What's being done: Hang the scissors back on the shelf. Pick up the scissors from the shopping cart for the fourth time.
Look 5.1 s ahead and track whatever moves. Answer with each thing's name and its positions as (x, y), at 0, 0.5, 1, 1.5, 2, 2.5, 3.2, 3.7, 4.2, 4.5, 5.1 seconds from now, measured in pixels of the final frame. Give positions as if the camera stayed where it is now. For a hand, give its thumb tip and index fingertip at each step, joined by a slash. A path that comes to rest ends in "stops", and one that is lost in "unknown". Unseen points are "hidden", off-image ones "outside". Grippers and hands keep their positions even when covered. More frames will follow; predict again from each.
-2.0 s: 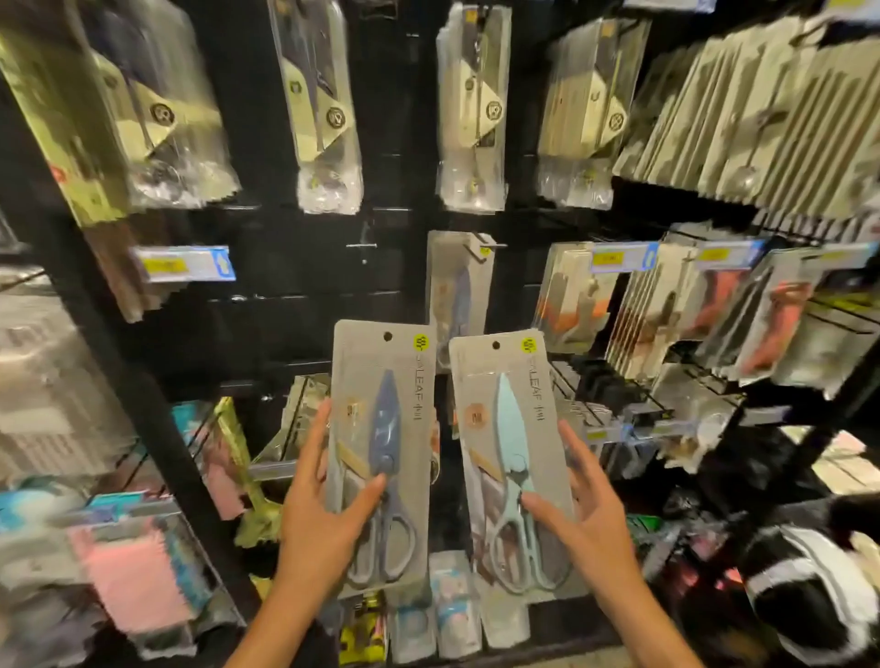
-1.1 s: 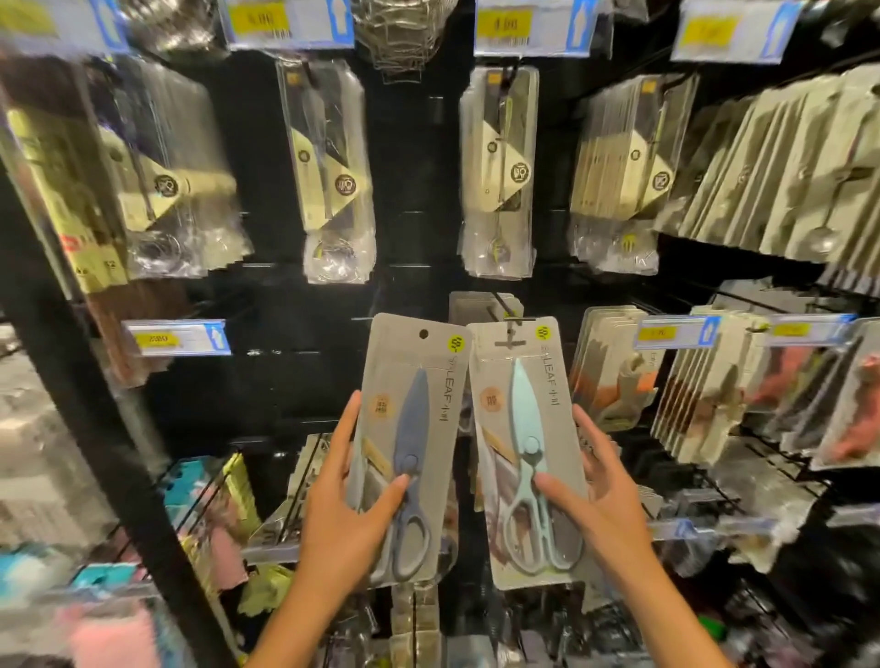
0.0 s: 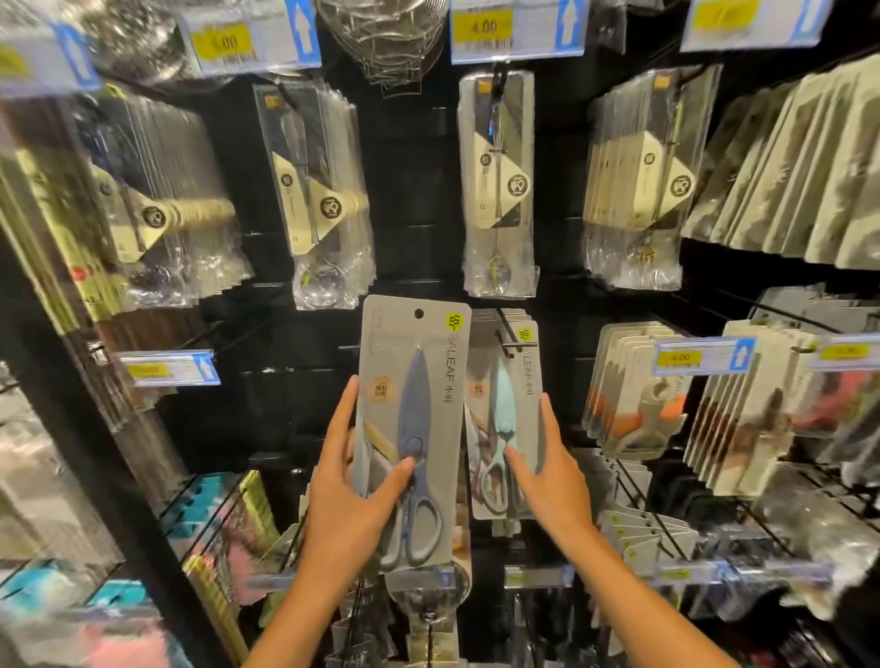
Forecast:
packaged light blue scissors: (503, 420) (509, 394) (509, 394) hidden hidden hidden hidden hidden hidden hidden hidden
packaged dark blue scissors: (411, 431) (414, 430) (448, 458) (502, 464) (514, 470) (505, 424) (500, 392) hidden hidden hidden hidden
left hand: (415, 460)/(357, 379) (418, 461)/(359, 381) (457, 487)/(397, 408) (497, 500)/(450, 411) (503, 492)/(460, 406) (511, 450)/(462, 380) (363, 640)/(346, 568) outside unknown
right hand: (507, 449)/(551, 393) (512, 449)/(531, 405) (494, 467)/(500, 408) (543, 475)/(550, 422) (554, 473)/(559, 422) (516, 444)/(546, 377) (431, 609)/(411, 562) outside outside outside outside

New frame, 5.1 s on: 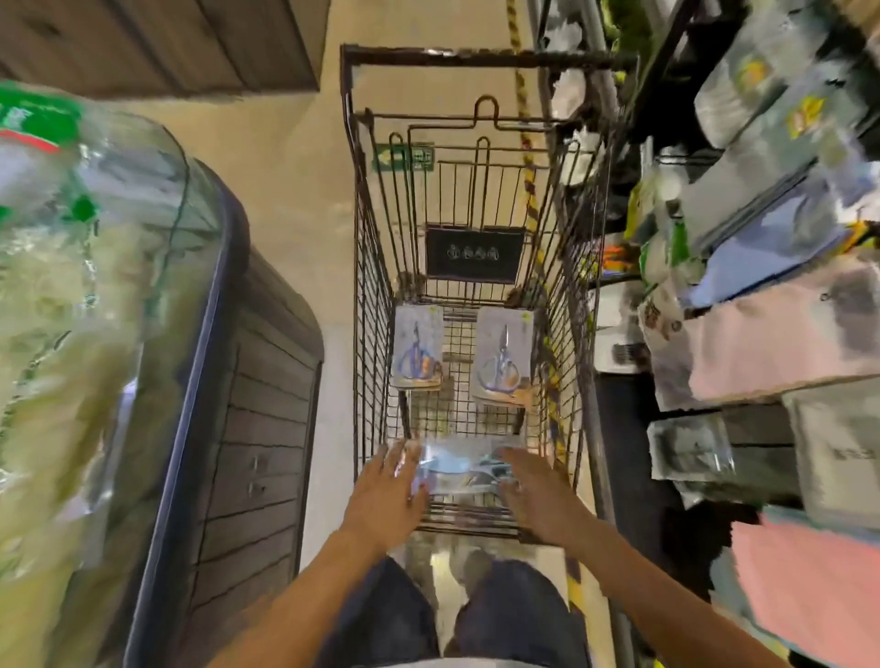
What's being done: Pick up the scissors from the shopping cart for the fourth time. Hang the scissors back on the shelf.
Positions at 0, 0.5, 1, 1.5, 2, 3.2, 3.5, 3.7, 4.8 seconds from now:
packaged light blue scissors: (461, 466) (461, 466) (461, 466) (450, 422) (428, 417) (412, 397) (389, 366) (380, 361) outside
packaged dark blue scissors: hidden hidden hidden hidden (477, 434) (486, 407) (518, 364) (532, 352) hidden
left hand: (434, 478)/(416, 441) (434, 460)/(416, 441) (430, 461)/(416, 445) (439, 443)/(415, 406) (431, 426)/(404, 381) (415, 413)/(387, 358) (394, 386)/(348, 312) (385, 386)/(335, 300) outside
right hand: (501, 491)/(499, 463) (491, 496)/(485, 454) (476, 488)/(475, 443) (459, 455)/(482, 410) (455, 460)/(464, 420) (482, 440)/(501, 397) (504, 402)/(546, 345) (510, 404)/(567, 325) unknown

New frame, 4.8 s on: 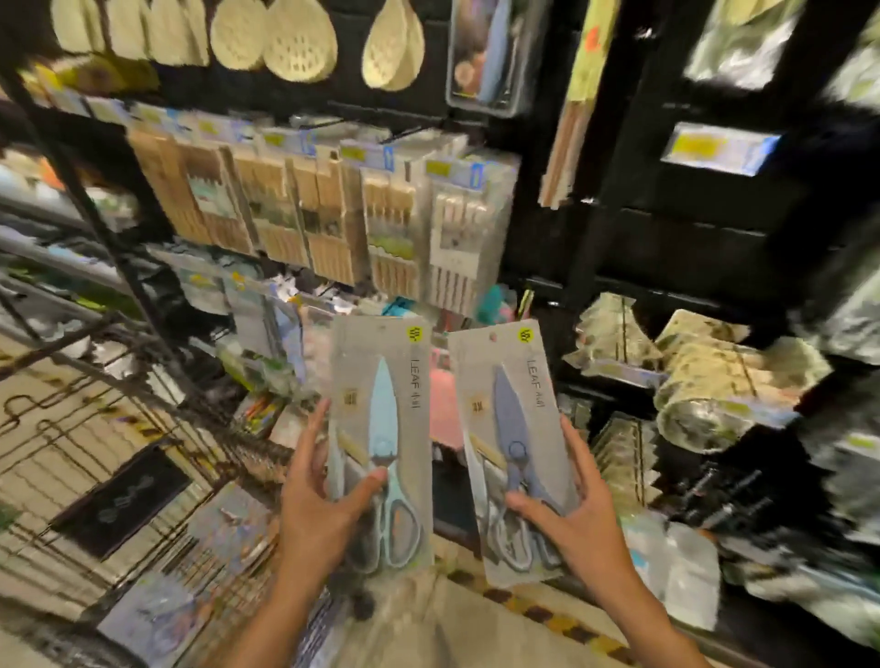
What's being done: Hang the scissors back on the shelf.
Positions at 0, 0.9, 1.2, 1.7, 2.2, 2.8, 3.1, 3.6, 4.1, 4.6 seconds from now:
packaged light blue scissors: (381, 443) outside outside outside outside outside outside outside outside outside
packaged dark blue scissors: (513, 449) outside outside outside outside outside outside outside hidden hidden
left hand: (389, 471)/(338, 397) outside outside outside outside outside outside outside outside outside
right hand: (514, 496)/(561, 419) outside outside outside outside outside outside outside outside outside

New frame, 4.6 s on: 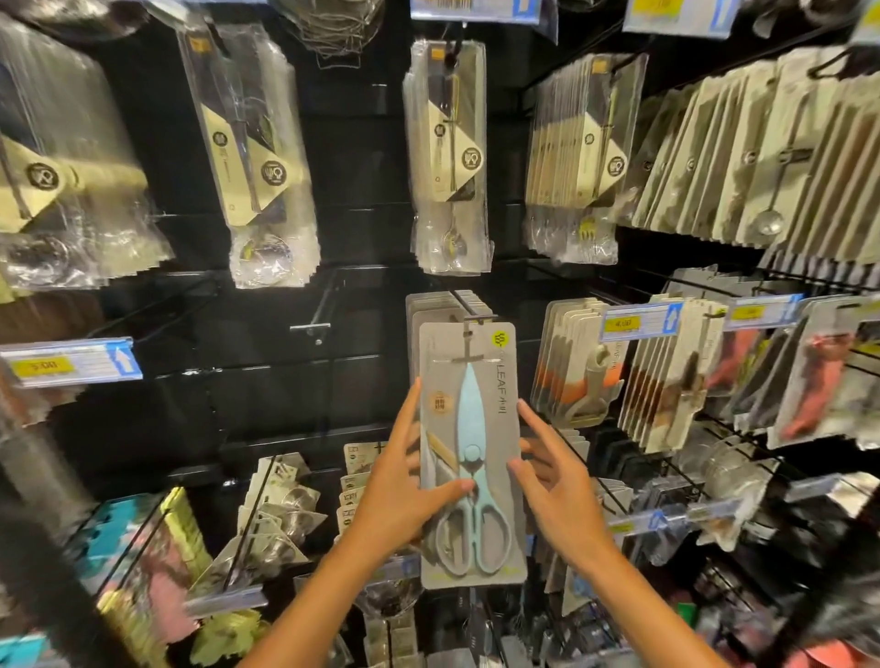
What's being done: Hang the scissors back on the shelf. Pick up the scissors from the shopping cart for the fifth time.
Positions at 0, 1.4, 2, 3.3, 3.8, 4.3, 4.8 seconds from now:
packaged light blue scissors: (470, 452) (456, 388) stops
left hand: (476, 483)/(421, 380) (289, 654)/(275, 582) unknown
right hand: (514, 462)/(521, 407) (339, 620)/(312, 573) outside outside outside outside outside

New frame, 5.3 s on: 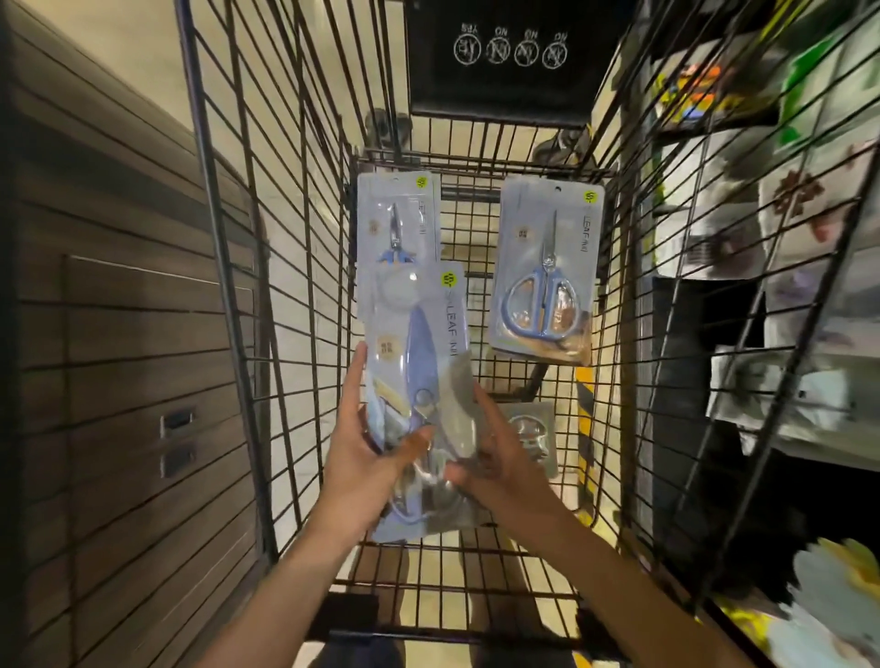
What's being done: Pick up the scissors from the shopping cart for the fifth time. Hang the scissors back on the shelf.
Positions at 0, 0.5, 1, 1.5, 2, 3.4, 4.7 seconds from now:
packaged dark blue scissors: (419, 397) (395, 413) (399, 406) (385, 393) hidden hidden hidden
packaged light blue scissors: (509, 438) (509, 438) (468, 448) (521, 465) hidden hidden hidden
left hand: (431, 438)/(372, 345) (396, 445)/(357, 357) (404, 444)/(361, 354) (395, 446)/(326, 323) unknown
right hand: (450, 472)/(467, 387) (479, 464)/(490, 398) (490, 486)/(502, 427) (527, 480)/(517, 393) outside unknown

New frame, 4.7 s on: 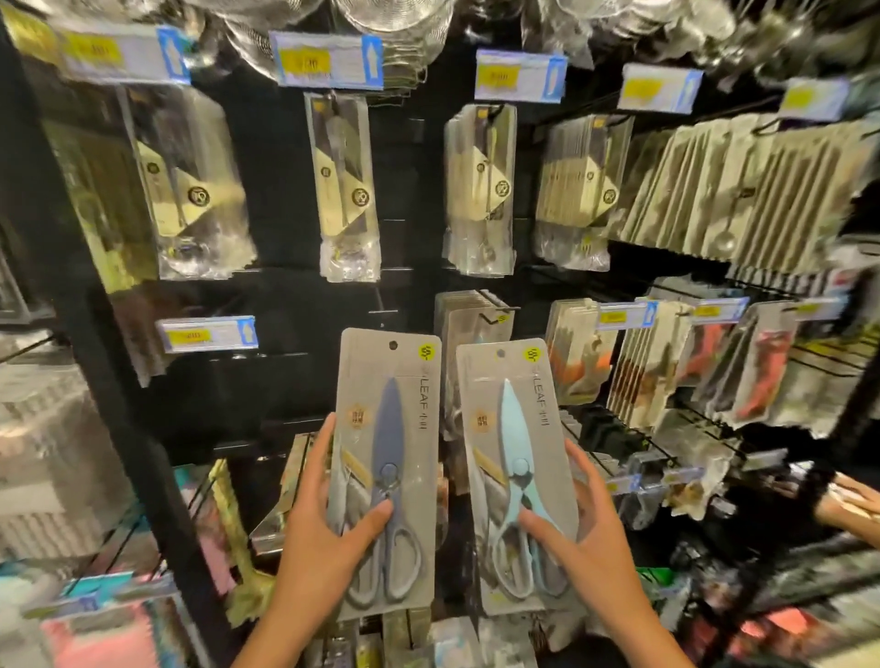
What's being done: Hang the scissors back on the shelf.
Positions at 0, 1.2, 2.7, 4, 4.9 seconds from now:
packaged dark blue scissors: (386, 468) (417, 386) (471, 418) (487, 376) hidden
packaged light blue scissors: (518, 471) (487, 382) (505, 326) hidden hidden
left hand: (394, 502)/(334, 416) (425, 417)/(374, 347) (454, 427)/(425, 360) (484, 395)/(456, 338) outside
right hand: (520, 519)/(564, 446) (488, 415)/(522, 370) (503, 427)/(513, 379) (495, 409)/(517, 354) outside

